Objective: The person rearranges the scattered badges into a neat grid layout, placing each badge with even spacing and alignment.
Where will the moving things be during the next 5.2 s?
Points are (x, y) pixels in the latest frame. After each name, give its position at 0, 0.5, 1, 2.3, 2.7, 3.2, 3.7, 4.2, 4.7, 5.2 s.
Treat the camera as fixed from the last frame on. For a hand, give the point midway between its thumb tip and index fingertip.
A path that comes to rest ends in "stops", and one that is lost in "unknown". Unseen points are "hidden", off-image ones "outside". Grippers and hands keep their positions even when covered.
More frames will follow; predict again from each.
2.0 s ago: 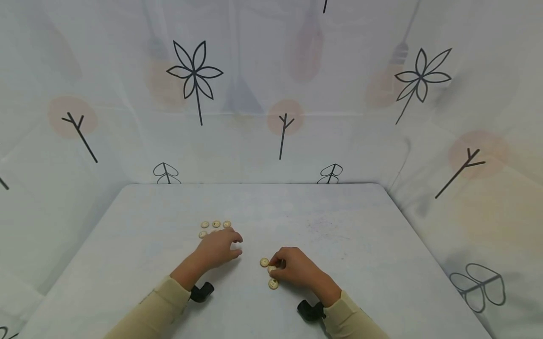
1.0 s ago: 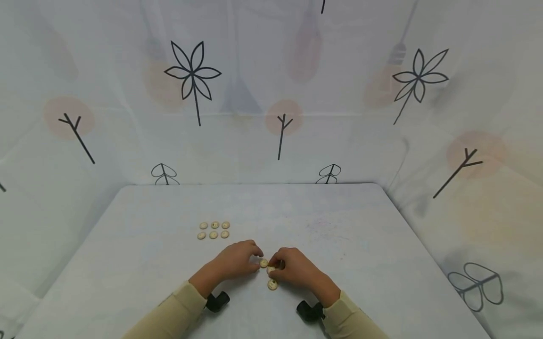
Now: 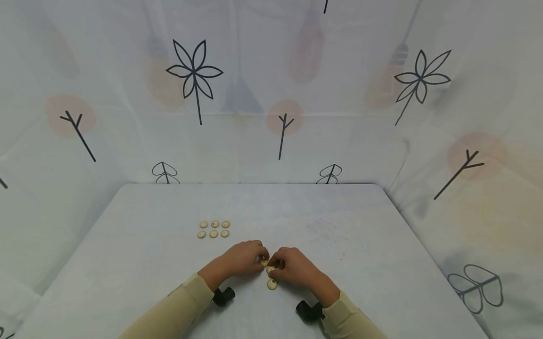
round cream badge: (264, 263) (264, 263) (262, 262) (248, 255) (241, 255) (235, 252) (230, 250) (222, 247) (212, 246) (207, 244)
left hand: (273, 266) (272, 266) (269, 265) (254, 259) (248, 258) (243, 255) (238, 251) (229, 249) (221, 248) (215, 245)

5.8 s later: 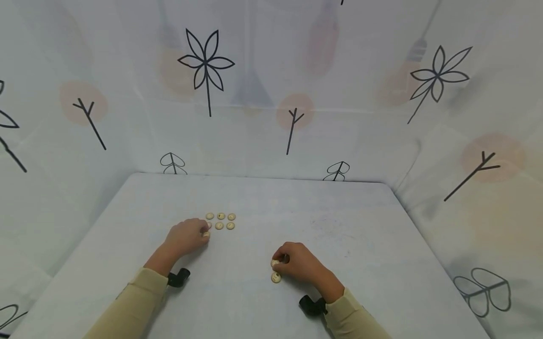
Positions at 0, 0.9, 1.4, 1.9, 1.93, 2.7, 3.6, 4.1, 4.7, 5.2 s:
left hand: (214, 234) (213, 237) (216, 236) (224, 240) (225, 240) (239, 249) (261, 261) (272, 267) (281, 277) (286, 281)

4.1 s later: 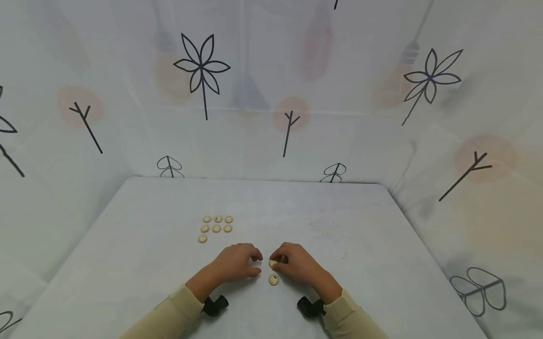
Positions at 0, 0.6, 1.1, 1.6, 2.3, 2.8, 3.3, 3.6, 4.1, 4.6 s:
round cream badge with dark mark: (273, 280) (273, 280) (274, 279) (275, 279) (269, 277) (262, 271) (252, 264) (247, 259) (238, 254) (229, 249)
left hand: (269, 268) (278, 279) (283, 282) (282, 282) (277, 281) (269, 274) (260, 267) (254, 263) (245, 257) (237, 251)

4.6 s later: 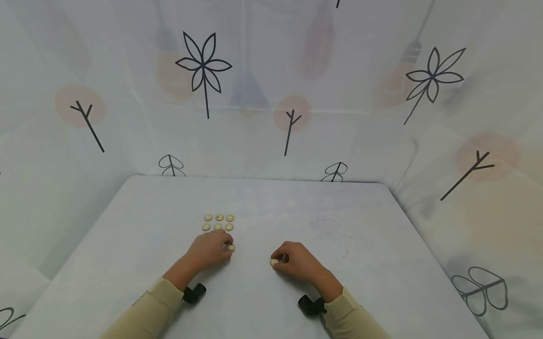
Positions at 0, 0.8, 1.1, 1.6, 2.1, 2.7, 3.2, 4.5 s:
round cream badge with dark mark: (231, 248) (221, 242) (219, 240) stops
round cream badge: (274, 262) (274, 262) (274, 261) (274, 262) (275, 262) (264, 259) (253, 254) (233, 240)
left hand: (238, 250) (228, 244) (227, 242) (224, 241) stops
right hand: (279, 263) (279, 263) (279, 263) (279, 263) (280, 265) (269, 262) (260, 257) (240, 241)

